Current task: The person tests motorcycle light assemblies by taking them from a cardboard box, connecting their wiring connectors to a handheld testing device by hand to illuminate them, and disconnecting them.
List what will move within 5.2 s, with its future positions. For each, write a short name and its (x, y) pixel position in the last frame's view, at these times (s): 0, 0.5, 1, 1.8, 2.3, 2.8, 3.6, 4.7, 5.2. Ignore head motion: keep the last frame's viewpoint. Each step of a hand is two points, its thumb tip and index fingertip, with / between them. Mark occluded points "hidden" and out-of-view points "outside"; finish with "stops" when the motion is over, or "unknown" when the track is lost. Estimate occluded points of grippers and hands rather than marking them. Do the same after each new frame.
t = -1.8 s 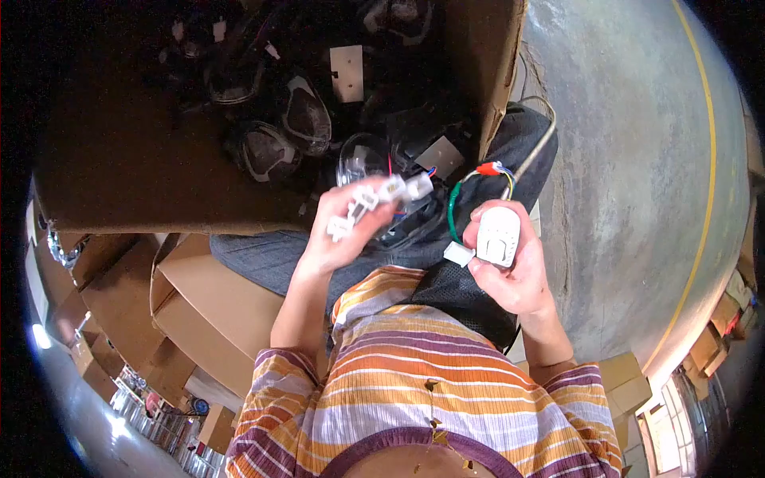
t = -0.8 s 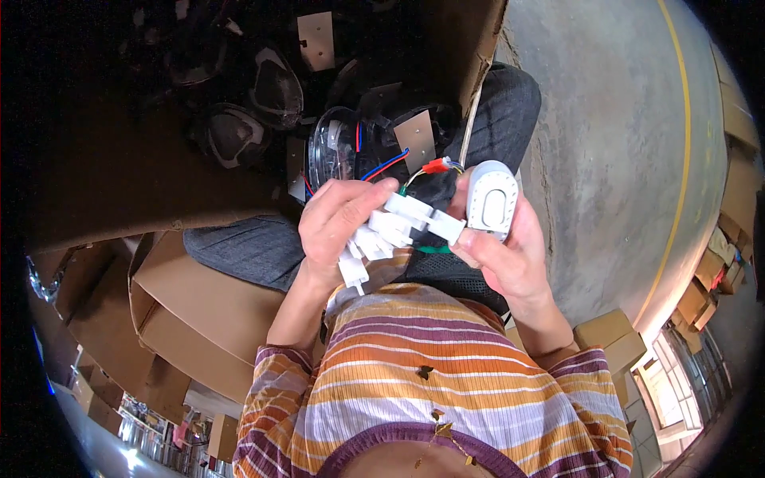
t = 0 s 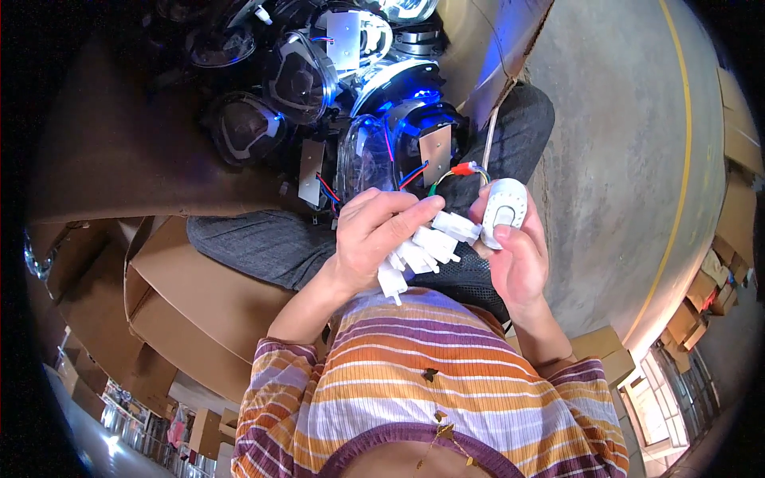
white handheld tester with wires: (504, 213) (609, 193) (645, 165) (595, 95) (565, 77) (579, 85) (548, 108) (523, 108) (524, 129)
bunch of black motorcycle lights with white connectors: (382, 152) (333, 192) hidden (156, 388) (211, 298) (239, 252) (224, 283) (219, 292) hidden
left hand: (424, 239)/(435, 200) (352, 162)/(338, 110) unknown
right hand: (497, 230)/(487, 188) (590, 219)/(605, 166) (615, 172)/(644, 132) (570, 119)/(584, 77) (548, 99)/(547, 62) (562, 103)/(564, 67) (528, 131)/(528, 92) (514, 135)/(504, 101) (508, 152)/(509, 126)

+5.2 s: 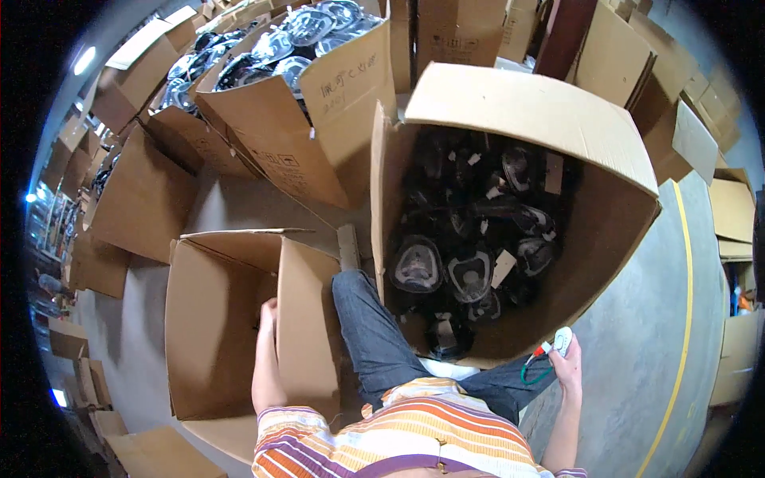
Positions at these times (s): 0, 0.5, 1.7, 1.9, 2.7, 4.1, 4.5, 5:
white handheld tester with wires: (562, 342) (547, 352) (517, 354) (534, 351) (536, 347) (526, 351) (521, 355) (530, 350)
bunch of black motorcycle lights with white connectors: (445, 335) (445, 335) (451, 330) (460, 325) (484, 320) (470, 328) (468, 319) (484, 323)
left hand: (285, 302)/(285, 302) (418, 294)/(422, 294) (473, 336)/(479, 338) (478, 341)/(486, 342) (490, 345)/(501, 338) (449, 303)/(447, 305) (476, 337)/(484, 330) (481, 353)/(502, 333)
right hand: (551, 350)/(556, 339) (538, 360)/(542, 347) (509, 362)/(513, 347) (523, 361)/(527, 345) (526, 356)/(531, 342) (518, 357)/(527, 340) (512, 364)/(516, 346) (518, 360)/(521, 344)

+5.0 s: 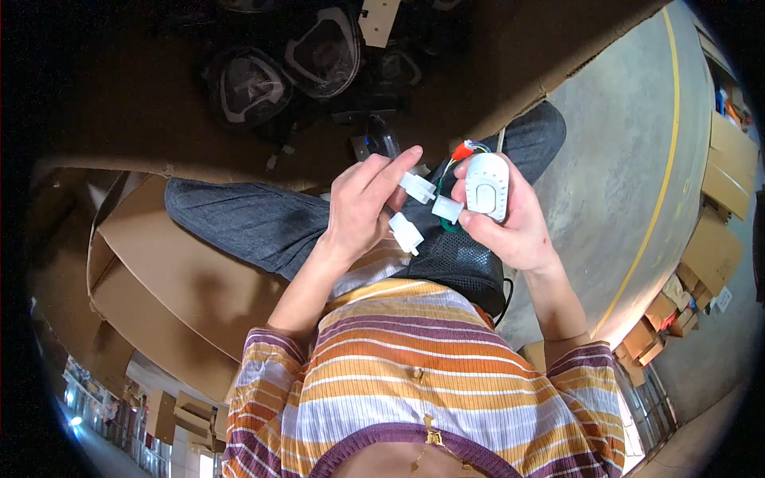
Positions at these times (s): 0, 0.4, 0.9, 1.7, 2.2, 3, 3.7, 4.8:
white handheld tester with wires: (486, 186) (501, 185) (492, 185) (478, 203) (480, 196) (552, 184) (535, 185) (531, 170)
bunch of black motorcycle lights with white connectors: (378, 137) (385, 138) (370, 152) (394, 167) (403, 156) (412, 82) (394, 77) (409, 96)
left hand: (396, 195)/(416, 153) (401, 194)/(424, 150) (409, 197)/(433, 159) (425, 232)/(422, 236) (433, 225)/(425, 230) outside outside (422, 172)/(447, 136)
right hand: (465, 217)/(463, 173) (476, 212)/(479, 172) (470, 211)/(475, 178) (464, 235)/(456, 191) (473, 219)/(465, 185) (529, 202)/(539, 163) (518, 204)/(524, 163) (508, 196)/(512, 149)

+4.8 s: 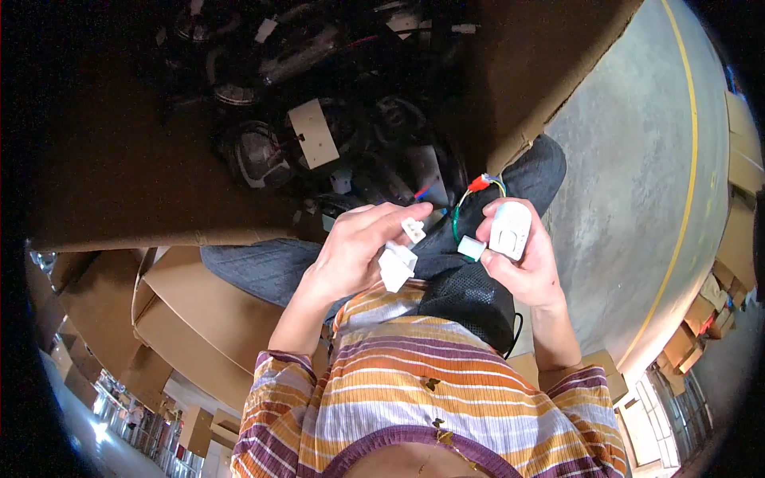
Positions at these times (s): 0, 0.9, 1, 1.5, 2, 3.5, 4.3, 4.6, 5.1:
white handheld tester with wires: (509, 229) (499, 249) (495, 253) (485, 258) (511, 246) (479, 258) (522, 272) (501, 274) (495, 264)
bunch of black motorcycle lights with white connectors: (388, 173) (403, 188) (400, 188) (391, 210) (354, 199) (301, 208) (393, 213) (388, 212) (376, 204)
left hand: (408, 242)/(426, 208) (423, 252)/(438, 231) (424, 254)/(439, 235) (430, 260)/(439, 233) (246, 163)/(257, 159) (359, 244)/(350, 224) (409, 289)/(431, 256) (400, 281)/(422, 255) (401, 278)/(426, 248)
right hand: (487, 258)/(489, 211) (475, 275)/(478, 235) (478, 278)/(479, 231) (486, 261)/(472, 241) (510, 249)/(496, 225) (459, 283)/(461, 235) (500, 302)/(498, 248) (492, 298)/(488, 257) (489, 283)/(488, 247)

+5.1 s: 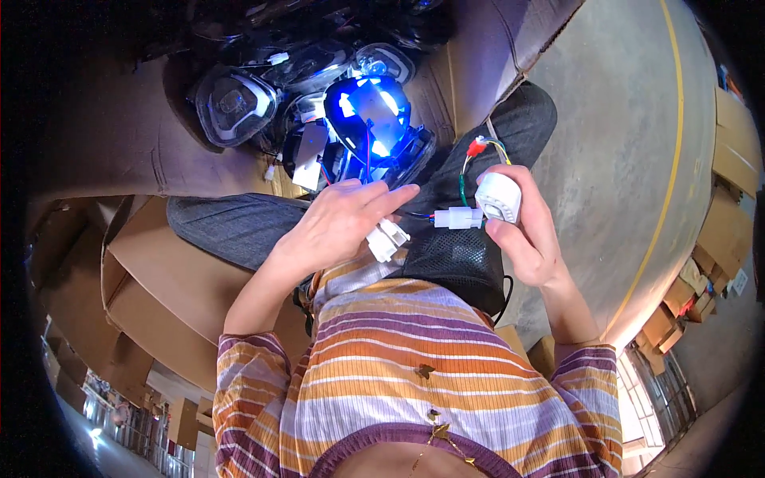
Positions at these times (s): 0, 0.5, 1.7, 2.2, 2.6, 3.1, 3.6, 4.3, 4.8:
white handheld tester with wires: (498, 198) (503, 189) (524, 186) (546, 169) (517, 176) (515, 173) (540, 170) (528, 170) (511, 161)
bunch of black motorcycle lights with white connectors: (359, 137) (365, 129) (391, 80) (406, 91) (405, 94) (375, 104) (374, 111) (322, 105) (320, 115)
left hand: (385, 224)/(414, 187) (405, 208)/(419, 181) (410, 33)/(415, 17) (419, 163)/(444, 140) (420, 183)/(441, 149) (418, 193)/(440, 162) (376, 161)/(381, 125) outside (254, 38)/(249, 17)
right hand: (492, 221)/(490, 179) (497, 198)/(494, 169) (504, 212)/(510, 165) (520, 196)/(525, 144) (496, 204)/(501, 161) (506, 189)/(506, 148) (548, 165)/(525, 147) (536, 166)/(510, 148) (515, 159)/(505, 133)

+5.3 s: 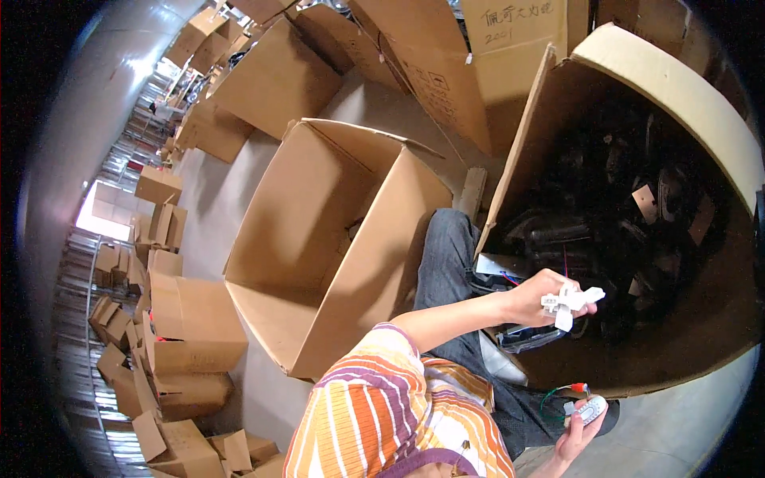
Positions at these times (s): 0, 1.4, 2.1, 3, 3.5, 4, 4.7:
white handheld tester with wires: (589, 411) (556, 419) (571, 410) (590, 435) (586, 431) (576, 419) (581, 401)
bunch of black motorcycle lights with white connectors: (532, 284) (576, 352) (578, 346) (574, 359) (571, 358) (572, 353) (576, 351)
left hand: (578, 318)/(588, 310) (519, 405)/(519, 406) (523, 398)/(526, 397) (535, 381)/(531, 380) (536, 380)/(533, 379) (540, 378)/(533, 376) (550, 355)/(541, 361)
right hand: (578, 412)/(596, 397) (540, 430)/(559, 404) (562, 412)/(572, 401) (575, 435)/(597, 426) (569, 431)/(593, 421) (561, 422)/(585, 410) (568, 399)/(589, 392)

